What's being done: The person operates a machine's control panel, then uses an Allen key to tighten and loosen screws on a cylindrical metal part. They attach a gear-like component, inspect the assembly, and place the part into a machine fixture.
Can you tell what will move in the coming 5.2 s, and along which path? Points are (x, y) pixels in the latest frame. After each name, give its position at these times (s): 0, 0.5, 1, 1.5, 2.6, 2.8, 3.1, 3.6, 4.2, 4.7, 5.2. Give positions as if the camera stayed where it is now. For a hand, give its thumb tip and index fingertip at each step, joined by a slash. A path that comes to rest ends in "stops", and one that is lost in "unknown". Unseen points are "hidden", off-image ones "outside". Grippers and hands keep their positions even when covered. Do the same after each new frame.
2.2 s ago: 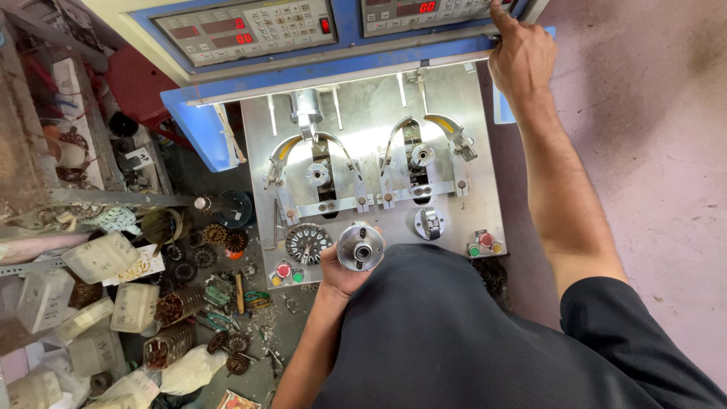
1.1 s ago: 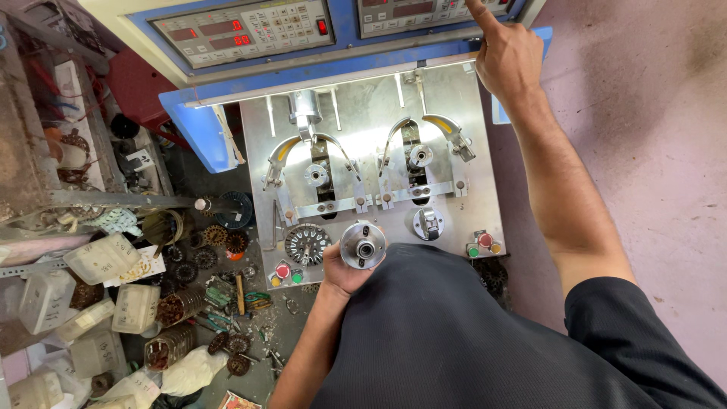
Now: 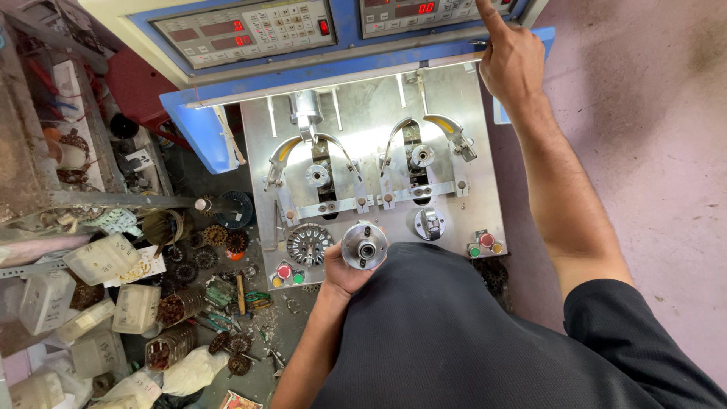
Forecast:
right hand: (496, 40)/outside (492, 41)/(471, 4) (493, 44)/(471, 8) (498, 42)/(482, 4) (498, 42)/(481, 6) (497, 38)/(484, 3) (499, 38)/(484, 3) (498, 42)/(482, 5) (498, 43)/(482, 5) (497, 45)/outside (497, 45)/outside

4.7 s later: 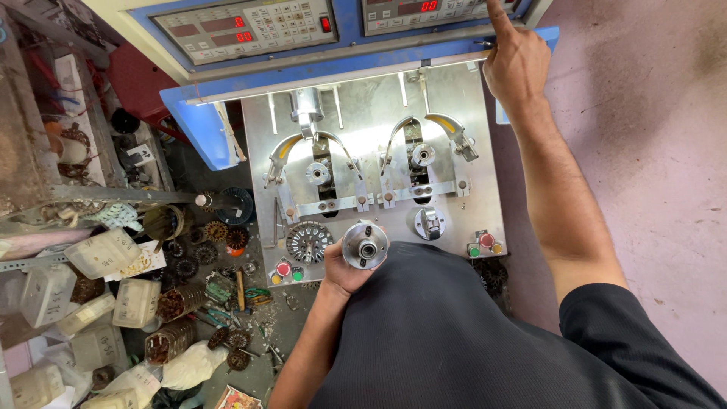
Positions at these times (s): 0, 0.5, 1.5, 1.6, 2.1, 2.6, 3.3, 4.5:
round flanged metal hub: (365, 247) (366, 246) (368, 245) (368, 245) (369, 245) (368, 246) (367, 248) (338, 203)
left hand: (344, 235)/(372, 225) (344, 236)/(371, 226) (346, 234)/(371, 226) (347, 234)/(372, 226) (348, 235)/(373, 226) (343, 240)/(370, 228) (349, 237)/(372, 229) (316, 206)/(325, 184)
right hand: (503, 42)/outside (503, 42)/outside (498, 42)/outside (498, 43)/(476, 4) (505, 44)/(492, 2) (508, 39)/outside (514, 35)/outside (366, 232)/(351, 206)

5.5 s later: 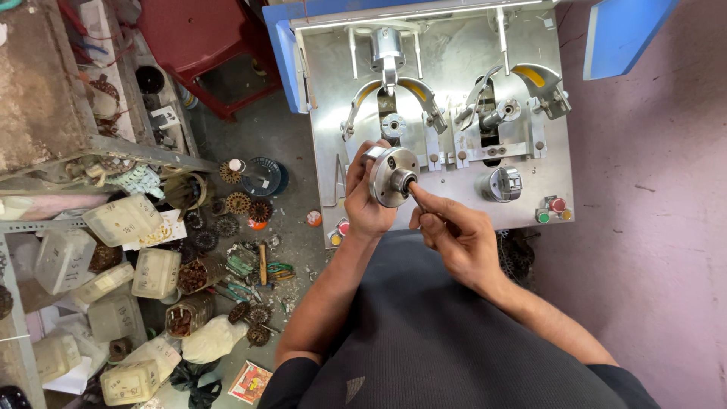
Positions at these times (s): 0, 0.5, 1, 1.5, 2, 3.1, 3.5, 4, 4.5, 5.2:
round flanged metal hub: (393, 177) (388, 174) (396, 183) (409, 226) (388, 217) (392, 235) (396, 236) (395, 230) (395, 232) (399, 238)
Allen key: (437, 216) (418, 194) (426, 199) hidden hidden hidden hidden hidden hidden hidden
left hand: (366, 165)/(379, 143) (355, 158)/(366, 141) (366, 162)/(380, 180) (407, 169)/(409, 210) (382, 167)/(382, 192) (396, 185)/(398, 214) (399, 186)/(401, 215) (397, 181)/(396, 209) (398, 183)/(397, 213) (400, 189)/(401, 215)
right hand: (426, 220)/(417, 186) (421, 214)/(415, 175) (429, 215)/(421, 182) (427, 267)/(382, 247) (677, 190)/(697, 161) outside (693, 141)/(724, 123) (669, 202)/(695, 193) (620, 242)/(644, 237) (571, 243)/(595, 243)

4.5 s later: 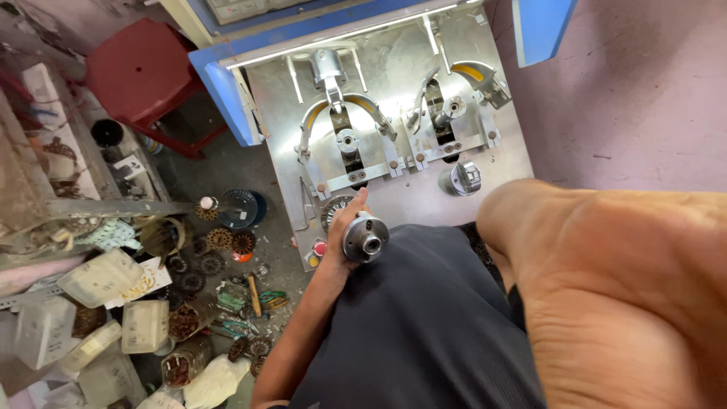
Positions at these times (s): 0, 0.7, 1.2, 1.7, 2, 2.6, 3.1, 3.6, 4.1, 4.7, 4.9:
round flanged metal hub: (366, 240) (371, 245) (376, 242) (366, 229) (363, 201) (370, 194) (374, 197) (375, 199) (383, 206) stops
Allen key: hidden hidden hidden hidden (429, 188) (425, 186) (411, 187) (412, 198) (393, 208) (356, 211) (363, 212)
left hand: (361, 191)/(366, 221) (365, 196)/(370, 222) (366, 196)/(374, 217) (348, 187)/(361, 207) (345, 174)/(364, 187) (351, 170)/(372, 174) (356, 174)/(379, 177) (359, 168)/(381, 179) (371, 172)/(389, 190) (374, 175)/(397, 199) (373, 177)/(391, 195)
right hand: (572, 217)/(592, 209) (528, 225)/(550, 222) (546, 220)/(575, 220) (459, 195)/(519, 186) (416, 190)/(402, 175) (417, 190)/(417, 185) (398, 196)/(390, 188) (394, 201)/(389, 196) (391, 210)/(388, 201) (376, 232)/(376, 200) (374, 219)/(380, 200)

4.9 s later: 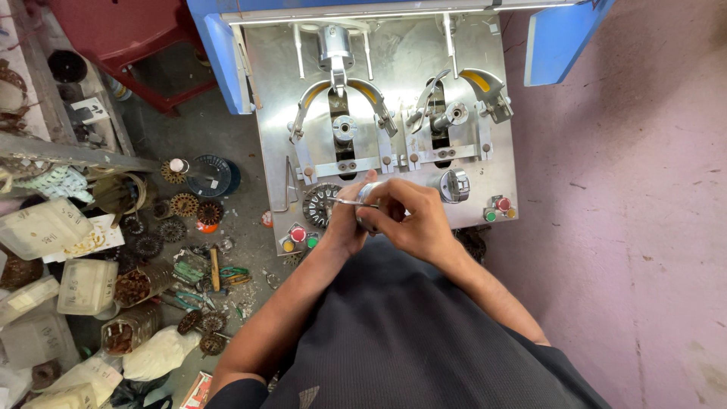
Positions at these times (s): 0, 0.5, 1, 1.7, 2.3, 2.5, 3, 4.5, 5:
round flanged metal hub: (369, 200) (372, 196) (367, 196) (372, 196) (379, 198) (381, 196) (383, 196) (382, 192) hidden
Allen key: (353, 203) (418, 175) (405, 189) (409, 194) (421, 177) (434, 178) (470, 167) hidden hidden
slotted metal die block: hidden hidden hidden hidden hidden hidden hidden (338, 194) (358, 197)
left hand: (365, 168)/(380, 189) (360, 161)/(381, 181) (358, 162)/(377, 179) (362, 162)/(381, 184) (363, 163)/(385, 185) (362, 164)/(385, 182) (364, 165)/(382, 183) (316, 177)/(335, 172) (335, 188)/(354, 175)
right hand: (363, 212)/(372, 194) (402, 183)/(413, 173) (389, 210)/(399, 184) (396, 209)/(410, 173) (415, 189)/(411, 178) (422, 185)/(421, 175) (445, 177)/(444, 168) (380, 199)/(382, 182) (414, 185)/(414, 173)

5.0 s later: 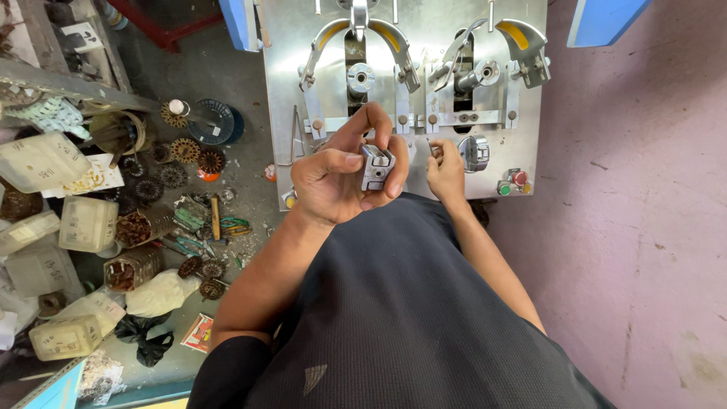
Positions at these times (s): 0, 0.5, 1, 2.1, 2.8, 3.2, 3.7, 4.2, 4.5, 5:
slotted metal die block: (377, 168) (413, 163) (468, 150) (485, 130) (473, 134) (524, 148) (545, 161) (540, 160) (542, 155) (475, 132)
gear-like stator with shaft: (326, 167) (326, 167) (326, 167) (331, 167) (371, 181) (424, 168) (447, 164) (457, 163) (453, 165) (409, 161)
left hand: (352, 155)/(376, 142) (406, 142)/(421, 153) (468, 120)/(474, 138) (353, 186)/(344, 145) (397, 142)/(396, 135) (486, 133)/(483, 103) (526, 137)/(536, 77) (537, 136)/(552, 68) (543, 138)/(525, 87) (443, 85)/(433, 122)
right hand: (431, 156)/(432, 143) (425, 165)/(432, 145) (480, 138)/(483, 128) (497, 128)/(483, 115) (482, 147)/(480, 116) (528, 166)/(540, 129) (538, 174)/(563, 142) (525, 172)/(557, 139) (527, 170)/(556, 133) (489, 119)/(468, 120)

